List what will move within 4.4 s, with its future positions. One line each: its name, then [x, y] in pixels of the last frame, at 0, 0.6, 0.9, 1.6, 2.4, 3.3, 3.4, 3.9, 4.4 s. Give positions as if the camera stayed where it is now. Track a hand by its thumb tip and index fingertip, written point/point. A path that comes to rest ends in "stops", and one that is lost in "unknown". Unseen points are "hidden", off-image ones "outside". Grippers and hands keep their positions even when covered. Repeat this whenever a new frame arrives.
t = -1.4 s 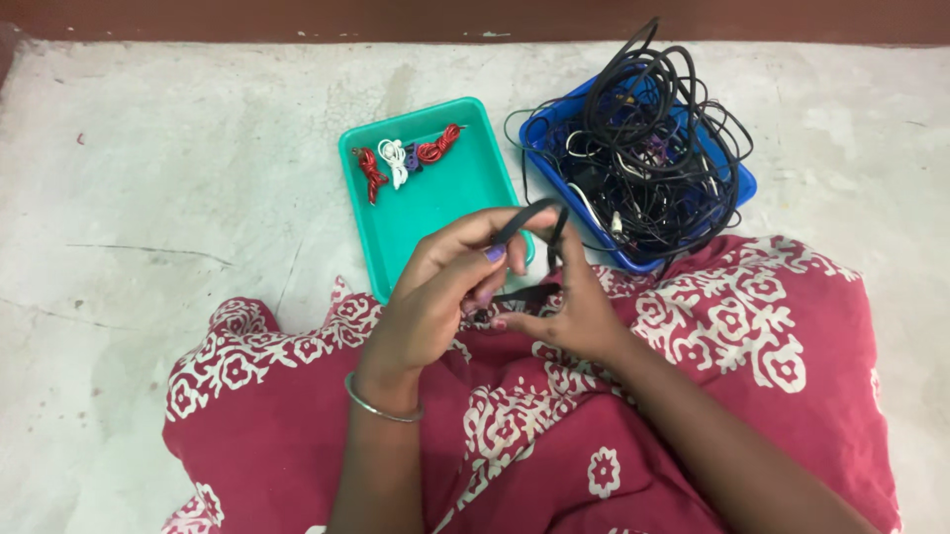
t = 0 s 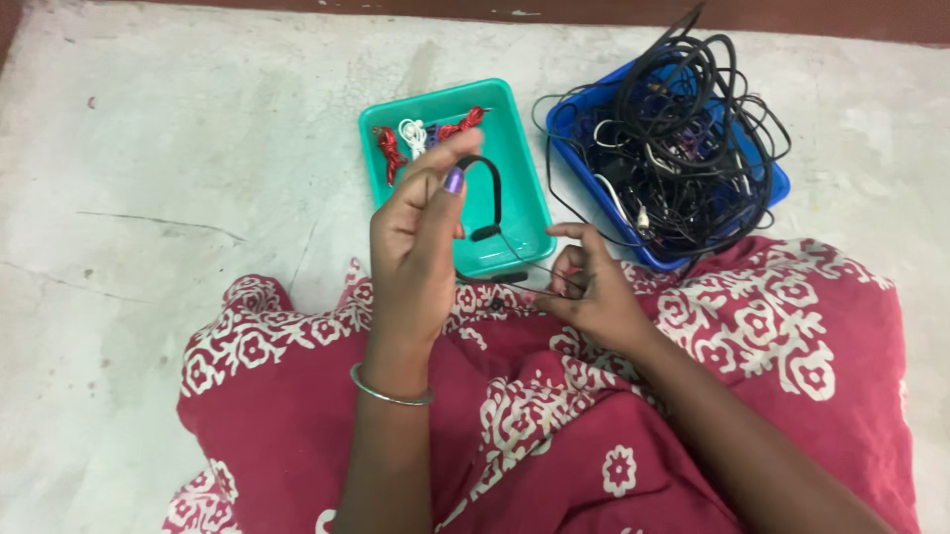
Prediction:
black neckband earphones: [475, 200] [469, 227] [535, 279] [560, 289] [495, 272] [584, 235] [593, 229] [580, 212] [540, 241]
left hand: [453, 182]/[462, 221] [443, 199]/[417, 201] [539, 335]/[534, 206] [562, 332]/[586, 266] [465, 313]/[470, 243] [582, 255]/[587, 227] [575, 257]/[580, 234] [553, 239]/[562, 230] [585, 276]/[594, 235]
right hand: [533, 303]/[547, 233] [560, 293]/[546, 276] [574, 306]/[552, 292] [585, 319]/[558, 303] [621, 270]/[619, 236] [608, 217]/[576, 210] [600, 225]/[575, 206] [574, 242]/[554, 239] [558, 272]/[542, 281]

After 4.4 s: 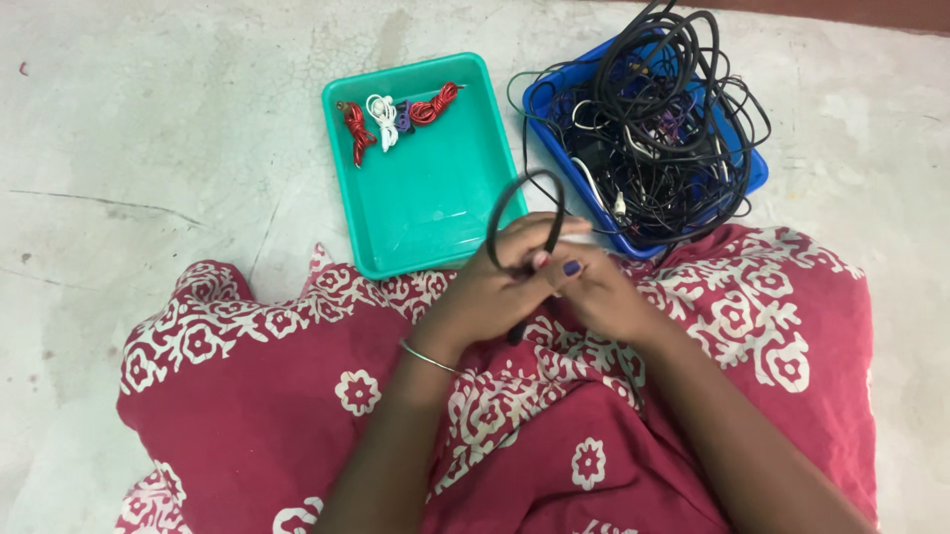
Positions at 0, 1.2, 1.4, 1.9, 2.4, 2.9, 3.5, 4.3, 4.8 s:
black neckband earphones: [527, 230] [480, 208] [472, 203] [521, 235] [515, 224] [495, 241] [521, 230] [473, 159] [522, 183]
left hand: [575, 270]/[585, 226] [498, 196]/[532, 224] [503, 197]/[529, 199] [511, 269]/[493, 198] [491, 256]/[489, 225] [457, 277]/[473, 227] [519, 231]/[513, 181] [418, 181]/[412, 171] [506, 195]/[552, 229]
right hand: [544, 263]/[528, 272] [511, 304]/[516, 275] [517, 299]/[515, 268] [566, 263]/[569, 241] [584, 223]/[599, 190] [607, 217]/[602, 201] [535, 270]/[523, 242] [565, 245]/[562, 239] [529, 264]/[508, 252]

